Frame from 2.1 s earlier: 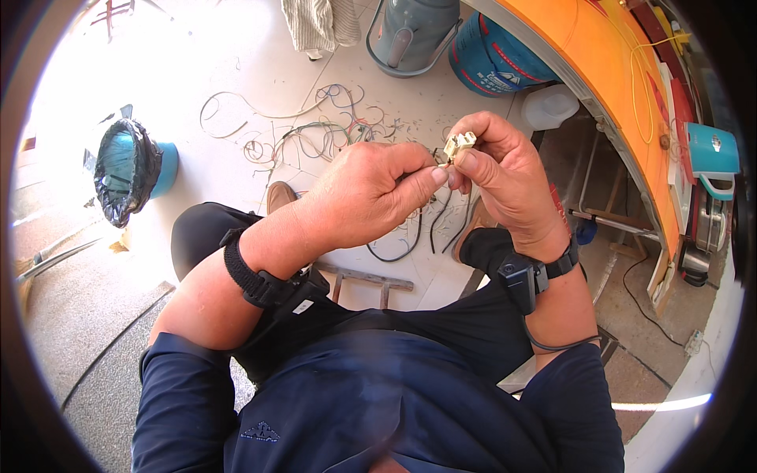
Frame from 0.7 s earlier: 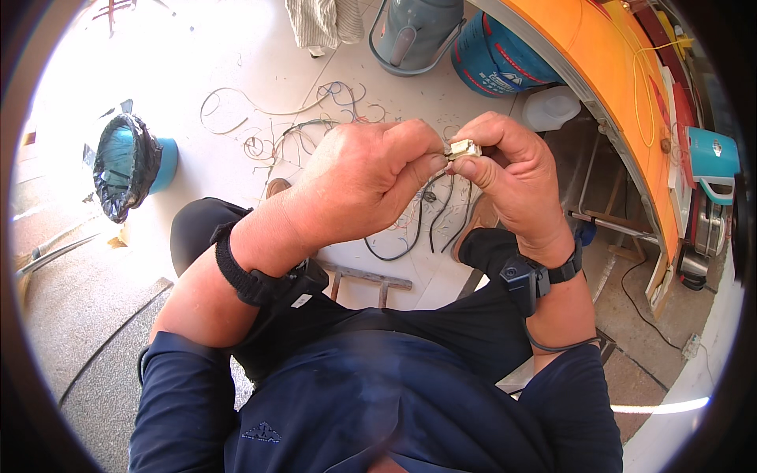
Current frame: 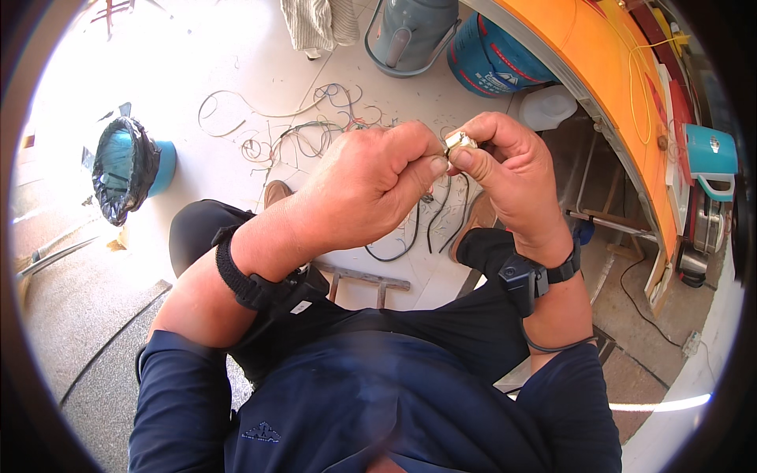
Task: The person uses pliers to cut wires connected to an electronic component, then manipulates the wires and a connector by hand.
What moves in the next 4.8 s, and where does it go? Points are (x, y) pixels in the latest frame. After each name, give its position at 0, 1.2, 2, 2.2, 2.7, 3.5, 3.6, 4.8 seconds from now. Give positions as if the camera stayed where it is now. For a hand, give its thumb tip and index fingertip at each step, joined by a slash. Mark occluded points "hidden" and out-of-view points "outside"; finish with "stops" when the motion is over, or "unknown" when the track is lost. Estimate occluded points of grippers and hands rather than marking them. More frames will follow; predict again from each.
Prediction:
white plastic connector: (459, 142) (443, 166) (434, 164) (433, 160) (406, 136) (431, 136) (435, 138) (477, 148)
thin orange wire: hidden hidden hidden hidden hidden (367, 96) (365, 105) (435, 205)
left hand: (430, 166)/(425, 163) (429, 156)/(429, 192) (432, 167)/(449, 175) (434, 171)/(449, 160) (418, 153)/(422, 130) (412, 151)/(421, 130) (413, 152)/(422, 132) (408, 158)/(402, 151)
right hand: (451, 154)/(453, 143) (444, 176)/(445, 152) (445, 175)/(451, 155) (446, 173)/(455, 156) (447, 168)/(463, 156) (435, 154)/(436, 128) (435, 152)/(438, 129) (442, 148)/(440, 143)

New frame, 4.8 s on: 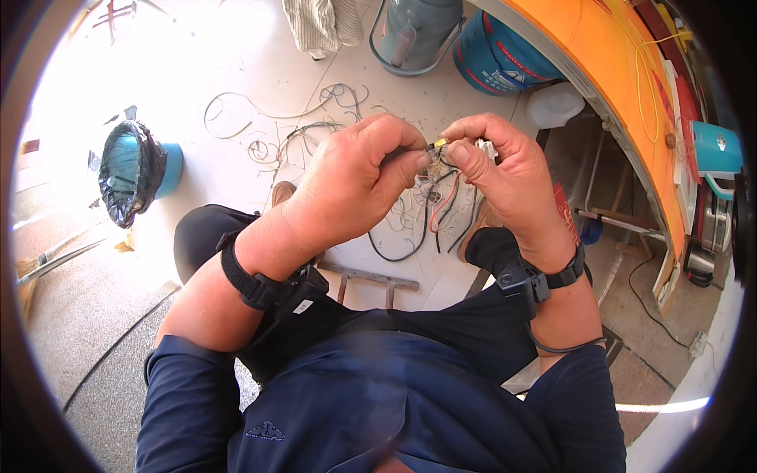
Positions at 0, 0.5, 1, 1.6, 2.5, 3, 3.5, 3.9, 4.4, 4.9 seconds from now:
white plastic connector: (485, 149) (487, 164) (486, 174) (476, 186) (482, 189) hidden hidden hidden hidden hidden
thin orange wire: (444, 207) (449, 214) (446, 223) (435, 226) (444, 210) (458, 271) (494, 264) (480, 259) (470, 255) (472, 253)
left hand: (416, 159)/(410, 153) (418, 167)/(416, 157) (422, 171)/(423, 162) (420, 163)/(417, 171) (420, 152)/(411, 153) (427, 212)/(412, 216) (380, 190)/(359, 209) (401, 196)/(411, 177) (419, 194)/(420, 188) (400, 168)/(400, 169)
right hand: (450, 150)/(448, 144) (450, 160)/(451, 158) (451, 171)/(452, 170) (446, 180)/(452, 175) (450, 177)/(454, 166) (440, 195)/(449, 219) (492, 164)/(500, 198) (472, 169)/(472, 193) (449, 181)/(449, 199) (436, 180)/(428, 186)

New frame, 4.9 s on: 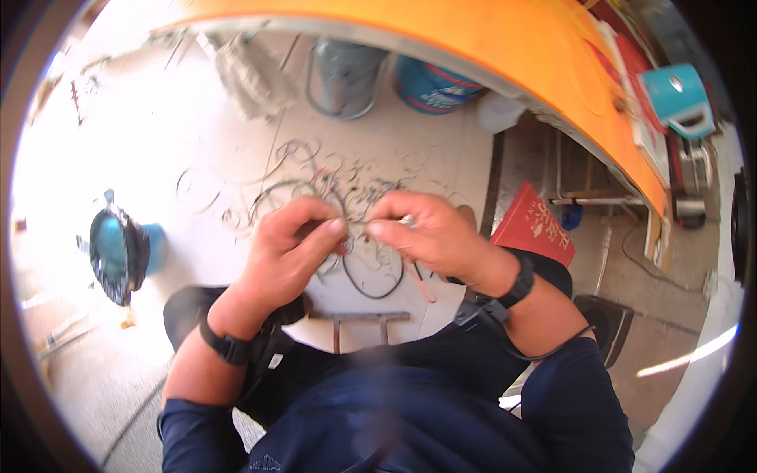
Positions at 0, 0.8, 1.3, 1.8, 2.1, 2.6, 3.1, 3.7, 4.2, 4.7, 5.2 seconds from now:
white plastic connector: hidden hidden (405, 197) (392, 205) (385, 207) (385, 206) (383, 206) (392, 187) (389, 197) (389, 203) (391, 191)
thin orange wire: (422, 284) (422, 273) (421, 266) (409, 259) (405, 247) (398, 245) (384, 257) (384, 205) (377, 205) (378, 213) (383, 211)
left hand: (337, 223)/(339, 224) (628, 81)/(606, 70) (401, 185)/(406, 176) (374, 210)/(384, 206) (372, 214)/(375, 211) (382, 217)/(374, 209) (378, 217)/(373, 208) (378, 214)/(378, 213) (368, 209)/(363, 206) (368, 218)/(363, 220) (376, 219)/(381, 229)
right hand: (372, 226)/(369, 231) (380, 281)/(389, 264) (412, 210)/(402, 196) (395, 222)/(386, 197) (392, 219)/(378, 202) (395, 212)/(388, 199) (393, 217)/(384, 198) (400, 187)/(390, 181) (397, 189)/(383, 189) (394, 200)/(376, 194) (396, 197)/(385, 184)

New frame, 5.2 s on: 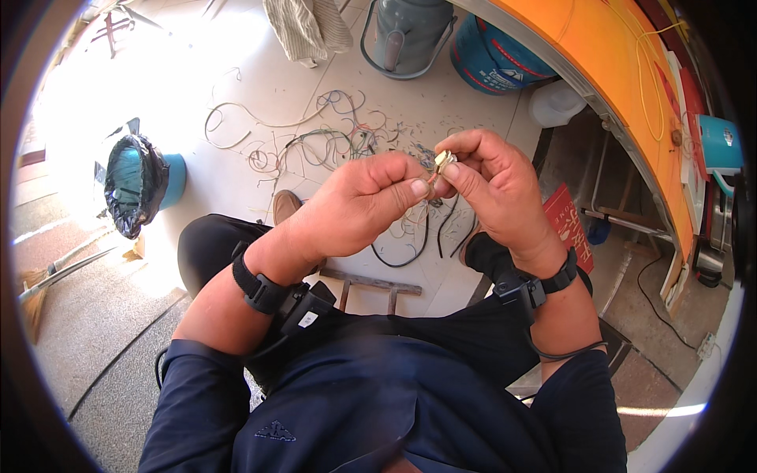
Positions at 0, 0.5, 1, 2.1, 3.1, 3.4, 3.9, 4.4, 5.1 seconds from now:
white plastic connector: (445, 160) (446, 152) (450, 153) (454, 126) hidden hidden hidden hidden hidden
thin orange wire: (432, 180) (425, 153) (437, 172) (446, 298) (394, 180) (390, 166) (394, 168) (387, 160) (339, 117)
left hand: (424, 186)/(425, 198) (416, 161)/(408, 165) (423, 176)/(417, 180) (428, 298)/(429, 294) (366, 139)/(380, 119) (351, 117)/(364, 100) (350, 116)/(364, 105) (336, 105)/(351, 100) (190, 68)/(200, 57)
right hand: (449, 167)/(439, 151) (449, 162)/(443, 147) (453, 159)/(446, 145) (463, 130)/(447, 114) (420, 194)/(411, 214) (435, 207)/(427, 218) (435, 219)/(425, 224) (439, 214)/(427, 218) (464, 203)/(451, 200)

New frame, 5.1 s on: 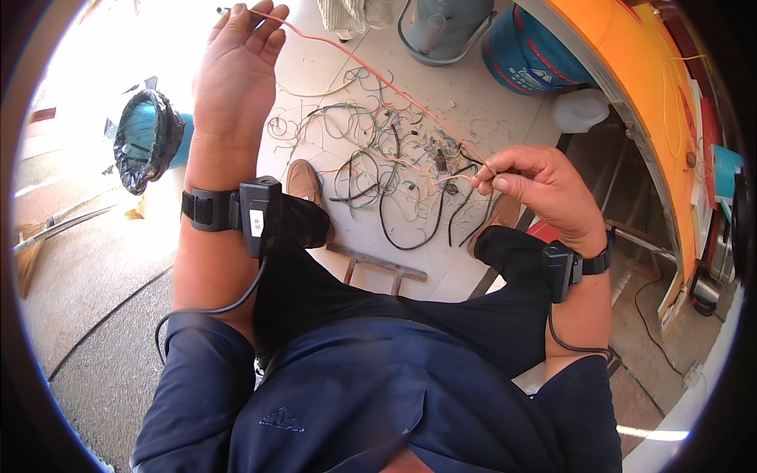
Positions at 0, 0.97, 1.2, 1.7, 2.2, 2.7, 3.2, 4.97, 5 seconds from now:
thin orange wire: (384, 80) (425, 144) (413, 121) (441, 122) (527, 85) (503, 137) (481, 105) (420, 166) (366, 201)
left hand: (232, 15)/(242, 7) (361, 56)/(374, 61) (312, 41)/(328, 35) (326, 54)/(344, 44) (428, 149)/(421, 136) (339, 106)/(337, 105) (431, 128)/(431, 135) (402, 164)/(396, 155) (397, 159)/(392, 151)
right hand: (495, 183)/(482, 179) (476, 163)/(472, 162) (477, 160)/(477, 161) (509, 133)/(502, 133) (559, 120)/(548, 117) (610, 141)/(608, 143) (507, 127)/(504, 102) (435, 172)/(433, 169) (438, 169)/(436, 172)

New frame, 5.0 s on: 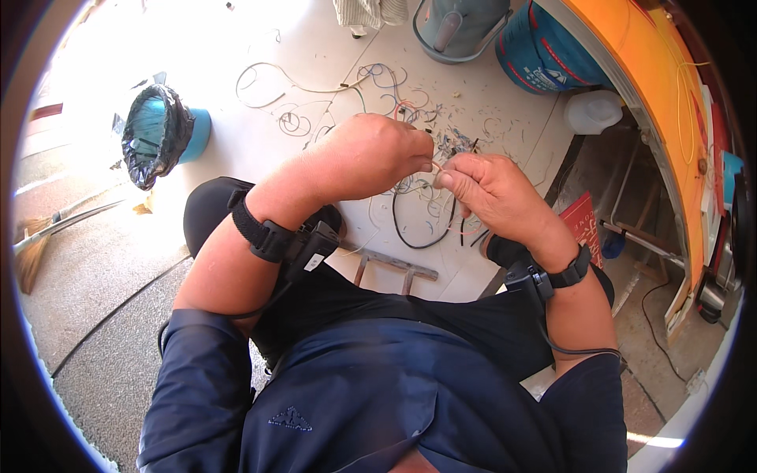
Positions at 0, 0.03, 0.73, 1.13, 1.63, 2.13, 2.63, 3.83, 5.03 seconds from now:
thin orange wire: (439, 167) (384, 202) (459, 137) (467, 121) (448, 124) (460, 169) (493, 123) (425, 84) (487, 114)
left hand: (420, 164)/(415, 155) (416, 159)/(411, 151) (370, 96)/(374, 86) (404, 120)/(416, 110) (444, 141)/(444, 150) (448, 148)/(444, 132) (445, 162)/(445, 163) (450, 160)/(451, 164) (463, 164)/(463, 171)
right hand: (454, 173)/(451, 170) (457, 171)/(455, 173) (533, 143)/(524, 158) (528, 133)/(521, 157) (464, 151)/(466, 125) (469, 153)/(468, 147) (475, 166)/(478, 155) (476, 168)/(476, 153) (483, 175)/(488, 163)

